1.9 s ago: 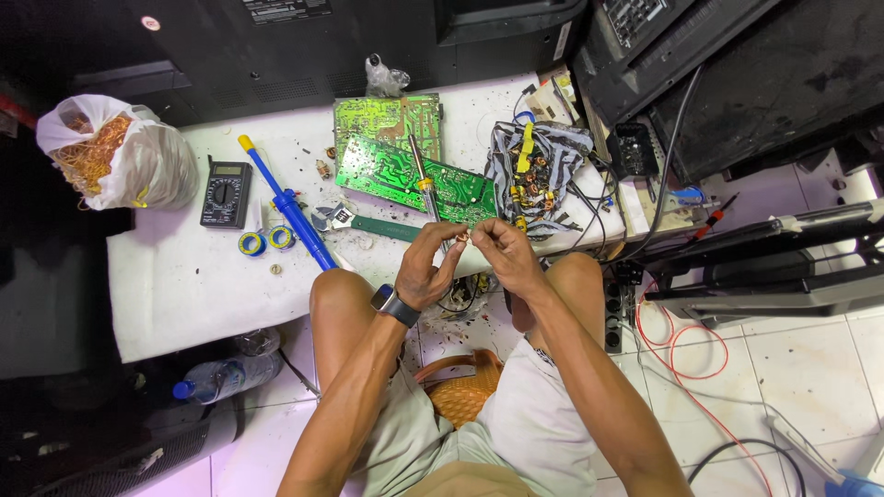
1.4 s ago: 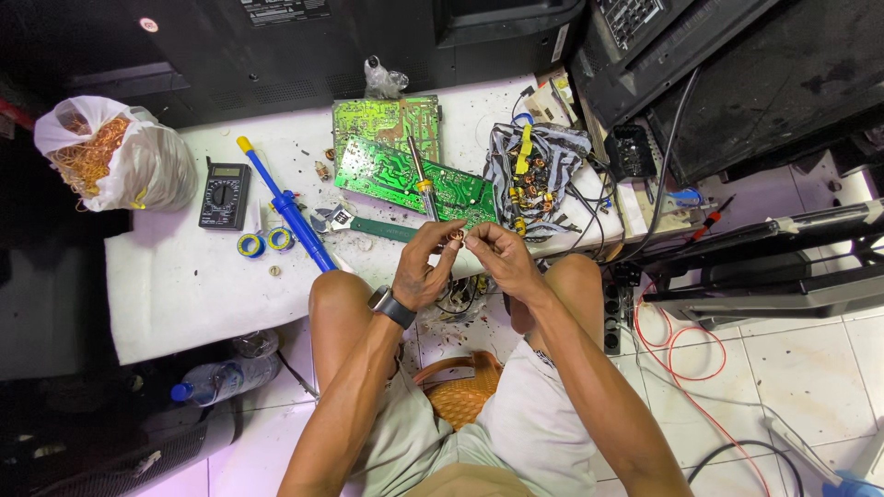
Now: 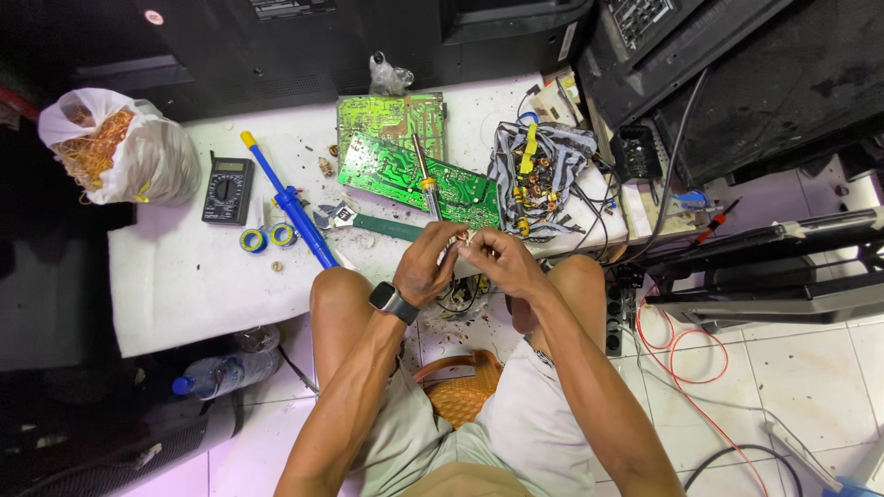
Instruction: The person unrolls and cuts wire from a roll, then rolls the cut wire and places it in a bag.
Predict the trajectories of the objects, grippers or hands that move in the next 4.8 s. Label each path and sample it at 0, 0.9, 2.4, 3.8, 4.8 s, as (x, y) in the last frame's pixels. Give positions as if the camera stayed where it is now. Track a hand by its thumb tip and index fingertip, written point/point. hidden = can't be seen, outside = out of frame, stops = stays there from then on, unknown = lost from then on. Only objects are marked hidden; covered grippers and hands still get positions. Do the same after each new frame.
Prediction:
small copper wire coil: (463, 239) (431, 215) (451, 229) (330, 247) (313, 259)
left hand: (459, 243)/(467, 228) (433, 223)/(434, 206) (450, 235)/(450, 216) (337, 244)/(337, 235) (318, 261)/(321, 247)
right hand: (463, 250)/(469, 256) (491, 238)/(481, 240) (469, 238)/(459, 240) (464, 244)/(465, 240) (397, 316)/(396, 310)

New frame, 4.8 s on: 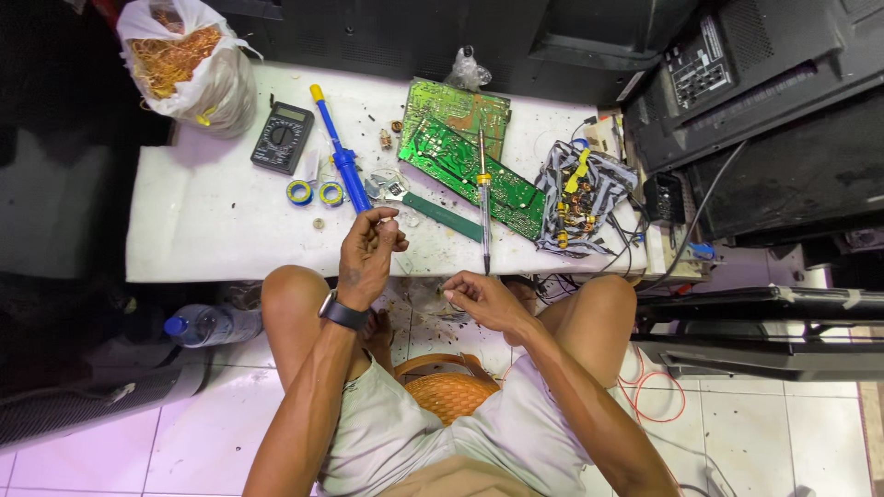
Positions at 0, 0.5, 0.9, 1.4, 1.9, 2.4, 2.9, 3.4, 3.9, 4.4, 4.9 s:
small copper wire coil: (385, 221) (462, 229) (502, 242) (503, 247) (489, 246) (419, 237) (380, 231) (359, 217) (386, 201) (455, 202) (505, 245)
left hand: (391, 224)/(394, 211) (468, 229)/(473, 219) (509, 248)/(509, 233) (514, 256)/(509, 241) (501, 247)/(498, 241) (436, 236)/(435, 229) (396, 229)/(394, 223) (351, 209)/(355, 207) (376, 198)/(385, 193) (448, 198)/(451, 193) (514, 247)/(511, 237)
right hand: (448, 295)/(445, 290) (480, 268)/(478, 252) (515, 244)/(510, 240) (531, 235)/(515, 242) (529, 233)/(510, 246) (577, 223)/(558, 237) (619, 219)/(598, 232) (593, 221)/(580, 231) (523, 239)/(521, 243) (502, 254)/(501, 252) (514, 243)/(511, 233)

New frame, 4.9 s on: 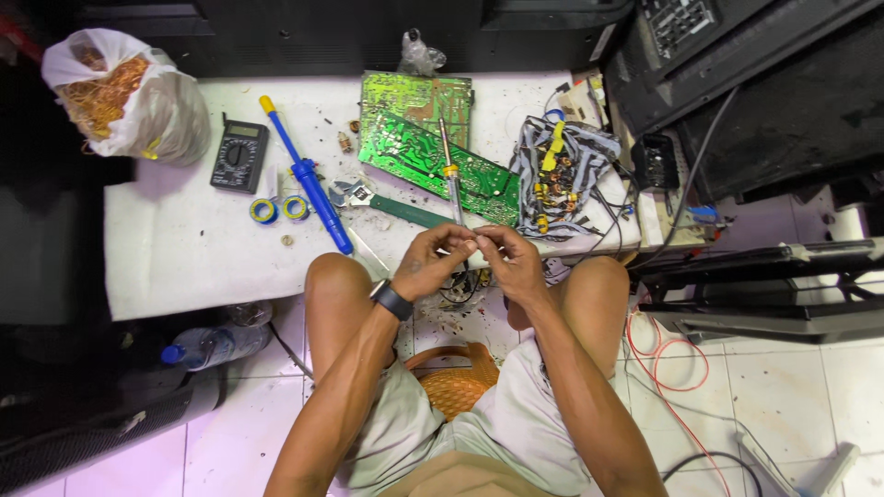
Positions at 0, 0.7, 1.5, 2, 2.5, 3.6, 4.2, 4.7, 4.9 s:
small copper wire coil: (470, 243) (450, 250) (457, 246) (458, 243) (460, 241) (456, 237) (452, 237) (454, 236) (461, 243)
left hand: (478, 245)/(475, 233) (456, 247)/(459, 249) (463, 244)/(463, 241) (460, 238)/(462, 239) (463, 238)/(467, 240) (458, 233)/(460, 232) (456, 232)/(456, 231) (453, 233)/(453, 233) (463, 239)/(466, 242)
right hand: (478, 239)/(474, 229) (481, 242)/(484, 240) (477, 239)/(475, 246) (476, 235)/(475, 241) (479, 228)/(477, 232) (470, 238)/(467, 241) (472, 231)/(469, 235) (461, 239)/(461, 241) (473, 229)/(472, 232)

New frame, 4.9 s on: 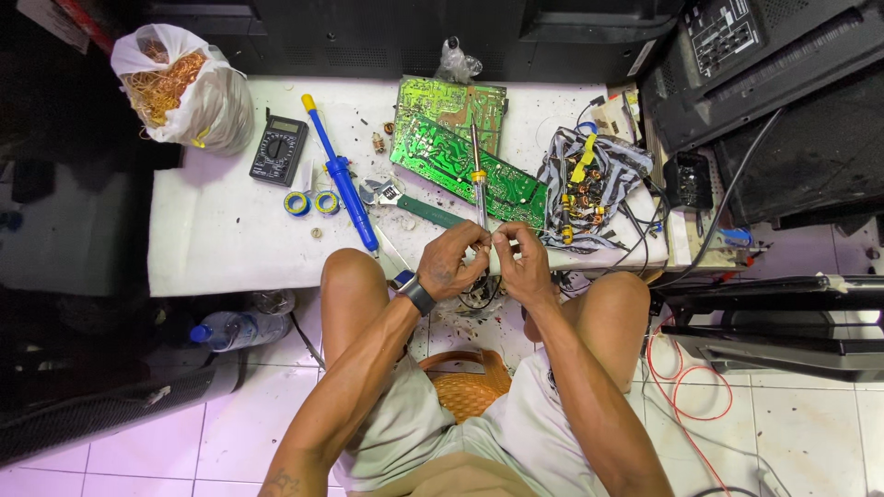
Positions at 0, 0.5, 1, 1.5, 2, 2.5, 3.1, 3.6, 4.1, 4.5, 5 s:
small copper wire coil: (483, 247) (472, 239) (474, 243) (457, 237) (428, 247) (395, 239) (389, 239) (387, 239) (379, 236) (369, 238) (380, 241)
left hand: (486, 242)/(488, 245) (475, 234)/(476, 237) (476, 239)/(477, 241) (461, 233)/(463, 236) (436, 244)/(436, 246) (402, 233)/(403, 233) (388, 227)/(409, 227) (413, 226)/(421, 233) (384, 211)/(389, 245) (390, 214)/(388, 242) (404, 222)/(398, 248)
right hand: (497, 233)/(495, 237) (496, 236)/(493, 241) (495, 237)/(493, 242) (480, 236)/(481, 238) (450, 229)/(452, 231) (419, 238)/(421, 237) (409, 289)/(417, 292) (421, 326)/(422, 323) (455, 278)/(452, 281) (453, 256)/(452, 255) (455, 243)/(450, 241)

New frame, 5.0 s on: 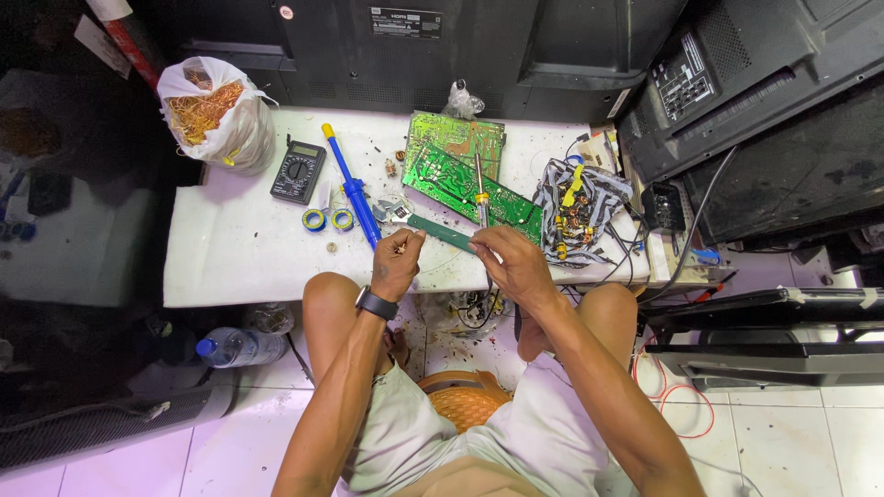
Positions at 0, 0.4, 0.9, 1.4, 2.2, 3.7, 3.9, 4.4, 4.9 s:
small copper wire coil: (401, 248) (416, 238) (450, 230) (474, 211) (551, 193) hidden hidden hidden hidden
left hand: (423, 232)/(417, 255) (420, 215)/(427, 239) (483, 232)/(479, 199) (512, 201)/(504, 187) (599, 187)/(592, 169) (613, 247)/(598, 266) (567, 238)/(588, 249) (478, 265)/(482, 265) (420, 225)/(425, 224)
right hand: (475, 247)/(471, 245) (483, 251)/(481, 248) (509, 271)/(504, 274) (522, 282)/(518, 285) (582, 240)/(571, 237) outside (649, 240)/(659, 242) (472, 249)/(477, 225) (444, 229)/(443, 248)

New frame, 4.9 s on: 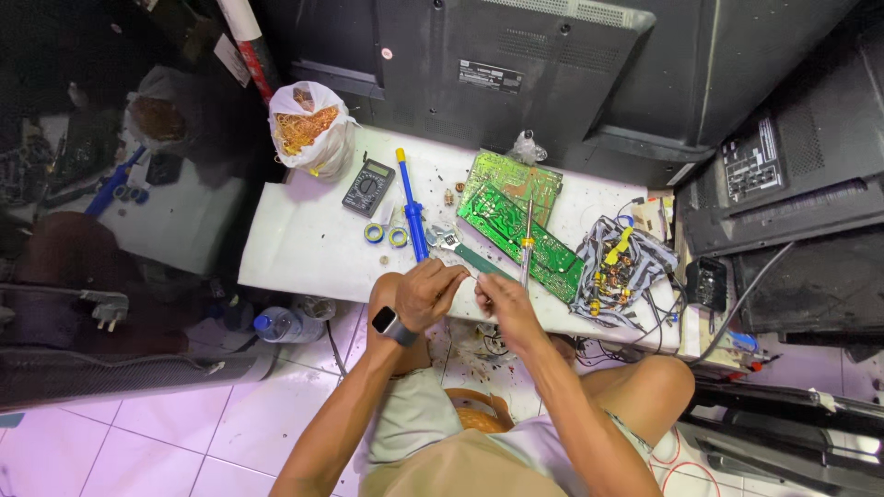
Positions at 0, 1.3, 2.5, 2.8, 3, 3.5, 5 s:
small copper wire coil: hidden hidden hidden (520, 297) (547, 304) (559, 311) (554, 315)
left hand: (463, 274)/(467, 274) (408, 204)/(407, 208) (404, 233)/(425, 241) (525, 301)/(523, 281) (542, 301)/(547, 282) (550, 316)/(553, 291) (549, 312)/(550, 293)
right hand: (484, 278)/(479, 294) (445, 224)/(440, 227) (491, 315)/(491, 309) (521, 315)/(533, 294) (542, 314)/(556, 296) (562, 323)/(574, 303) (566, 326)/(565, 304)

